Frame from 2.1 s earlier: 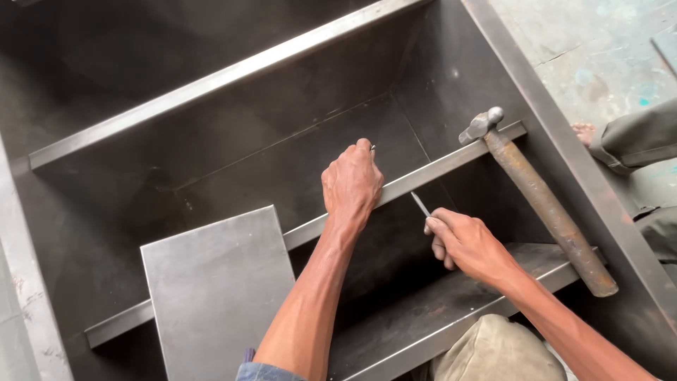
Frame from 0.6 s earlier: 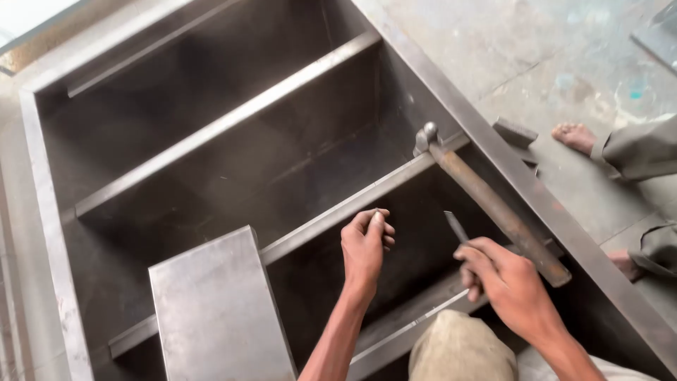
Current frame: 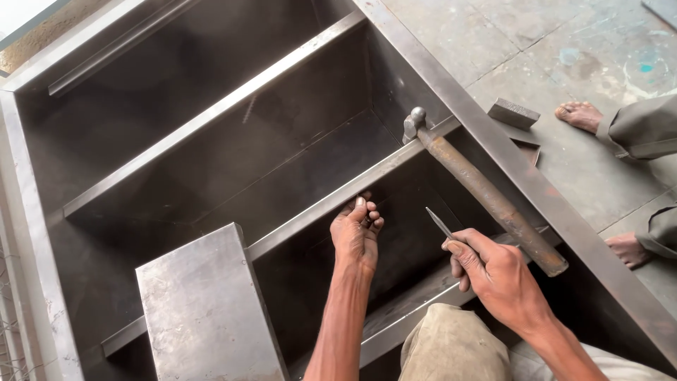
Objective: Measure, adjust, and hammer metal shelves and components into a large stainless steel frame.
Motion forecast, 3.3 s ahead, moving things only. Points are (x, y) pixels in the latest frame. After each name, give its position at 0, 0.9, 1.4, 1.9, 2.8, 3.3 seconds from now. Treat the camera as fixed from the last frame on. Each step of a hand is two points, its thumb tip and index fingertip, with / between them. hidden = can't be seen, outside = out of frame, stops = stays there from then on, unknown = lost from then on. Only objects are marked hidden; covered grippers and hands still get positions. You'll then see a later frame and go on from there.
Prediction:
slim pointed steel chisel: (452, 237) (405, 234) (371, 241) (365, 248) (428, 241) (426, 248)
small metal nail: (361, 198) (296, 164) (309, 170) (311, 169) (357, 215) (353, 202)
left hand: (361, 198)/(367, 196) (301, 172)/(302, 176) (308, 172)/(307, 176) (307, 174)/(306, 177) (353, 215)/(356, 211) (355, 205)/(359, 200)
right hand: (448, 248)/(442, 251) (401, 232)/(403, 246) (363, 219)/(360, 236) (352, 223)/(356, 241) (415, 235)/(417, 256) (418, 252)/(433, 257)

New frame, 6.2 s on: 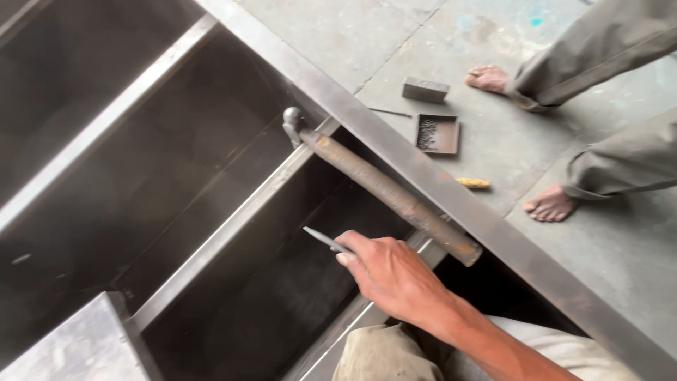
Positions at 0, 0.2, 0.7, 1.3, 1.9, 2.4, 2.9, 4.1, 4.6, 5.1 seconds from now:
slim pointed steel chisel: (344, 250) (346, 244) (349, 250) (353, 250) (350, 253) (319, 252) (314, 256) (313, 262) (304, 240) (339, 240)
small metal nail: hidden (283, 285) (261, 226) (265, 224) hidden hidden (225, 193) (230, 197) (245, 214) (261, 231)
right hand: (340, 253)/(342, 247) (344, 248)/(342, 240) (347, 254)/(350, 242) (351, 257)/(357, 254) (346, 261)/(353, 259) (319, 253)/(316, 265) (288, 229)/(288, 252) (294, 234)/(311, 238) (297, 238)/(317, 242) (334, 250)/(334, 257)

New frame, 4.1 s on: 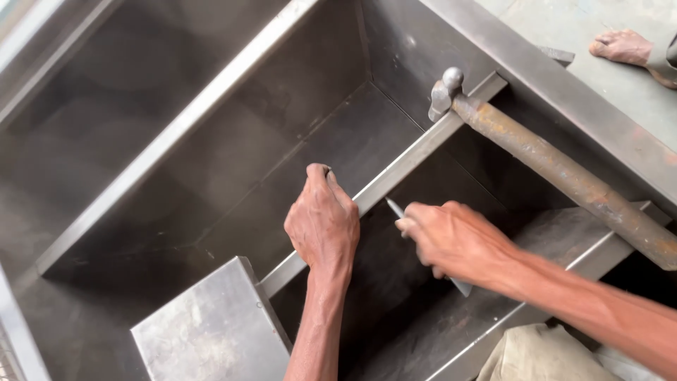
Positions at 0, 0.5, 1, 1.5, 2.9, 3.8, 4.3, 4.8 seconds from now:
slim pointed steel chisel: (425, 244) (415, 220) (483, 222) (475, 226) (451, 237) (382, 261) (410, 225) (447, 205)
small metal nail: (329, 169) (347, 188) (366, 208) (364, 205) (377, 217) (318, 174) (321, 171) (386, 219)
left hand: (327, 174)/(325, 178) (317, 183)/(314, 177) (369, 211)/(373, 209) (366, 208)/(371, 206) (374, 224)/(383, 225) (316, 180)/(315, 187) (322, 178)/(320, 183) (375, 217)/(376, 216)
right hand: (404, 212)/(420, 218) (409, 217)/(428, 222) (482, 235)/(473, 243) (475, 233)/(465, 243) (456, 243)/(450, 247) (380, 226)/(370, 243) (407, 213)/(411, 229) (446, 213)/(442, 229)

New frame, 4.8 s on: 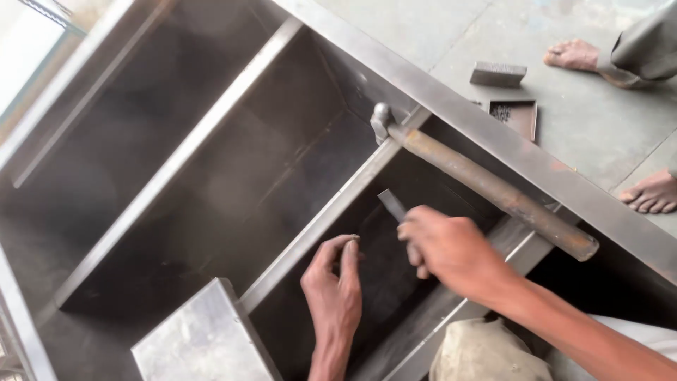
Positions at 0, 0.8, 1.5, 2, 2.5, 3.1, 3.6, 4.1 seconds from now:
slim pointed steel chisel: (407, 222) (424, 236) (435, 247) (384, 279) (370, 268) (360, 265) (358, 251) (352, 231)
small metal nail: (355, 237) (343, 223) (294, 227) (256, 230) (261, 216) (257, 215) (257, 218) (275, 205)
left hand: (346, 236)/(347, 235) (342, 220)/(347, 218) (378, 239)/(375, 236) (254, 230)/(259, 230) (265, 219)/(256, 204) (259, 220)/(259, 210) (256, 222)/(262, 213) (272, 209)/(270, 202)
right hand: (405, 230)/(406, 244) (421, 238)/(422, 254) (445, 267)/(430, 262) (380, 280)/(393, 289) (369, 272)/(386, 285) (353, 268)/(369, 285) (362, 257)/(369, 258) (355, 251)/(367, 261)

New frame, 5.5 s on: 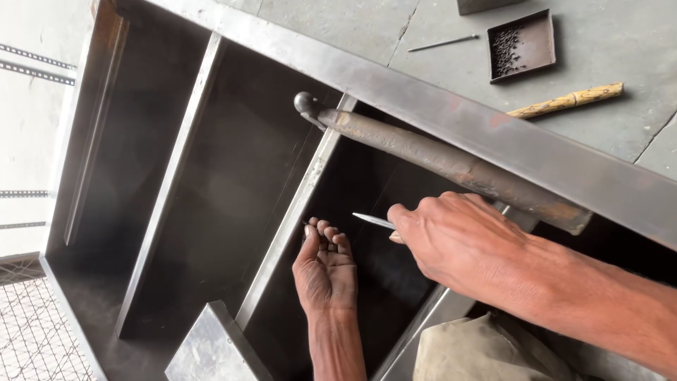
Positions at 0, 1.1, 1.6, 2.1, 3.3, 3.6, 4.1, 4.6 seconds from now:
ball-peen hammer with wooden handle: (436, 159) (436, 159) (416, 161) hidden (484, 216) (501, 232) (485, 243) (469, 209)
slim pointed steel chisel: (397, 226) (404, 245) (390, 195) hidden (500, 220) (504, 234) (487, 244) (452, 197)
left hand: (307, 226)/(313, 221) (317, 232)/(324, 231) (317, 233)/(281, 231) (357, 238)/(330, 238) (339, 240)/(320, 231) (339, 229)/(319, 230) (335, 249)/(318, 216) (331, 238)/(316, 222)
right hand: (405, 235)/(414, 229) (408, 254)/(421, 246) (424, 187)/(402, 151) unknown

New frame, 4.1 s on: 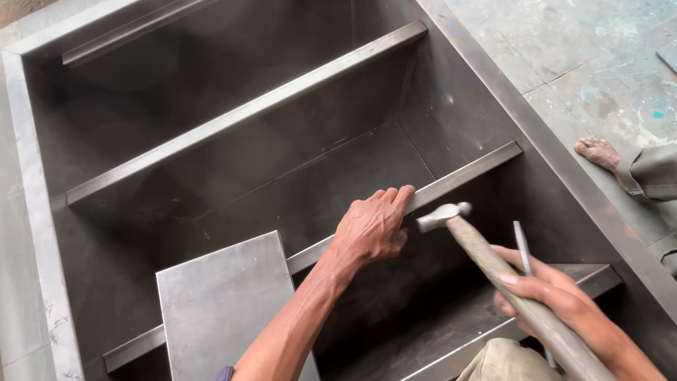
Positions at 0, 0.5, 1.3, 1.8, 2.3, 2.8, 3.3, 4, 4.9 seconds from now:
ball-peen hammer with wooden handle: (513, 290) (529, 262) (516, 238) (519, 221) stops
slim pointed steel chisel: (533, 291) (545, 247) (585, 294) (610, 323) (469, 276) (437, 297) (482, 282) (447, 305) (471, 296)
left hand: (400, 232)/(405, 198) (412, 222)/(407, 202) (413, 240)/(413, 231) (406, 323)/(407, 313) (408, 334)/(409, 328) (408, 329)/(407, 330) (405, 331)/(404, 328) (402, 329)/(403, 327) (401, 332)/(394, 316)
right hand: (513, 281)/(495, 255) (508, 256)/(529, 198) (508, 245)/(519, 195) (618, 315)/(589, 296) (448, 285)/(465, 301) (425, 296)/(450, 306) (463, 301)/(473, 292) (445, 311)/(464, 309) (447, 306)/(465, 311)

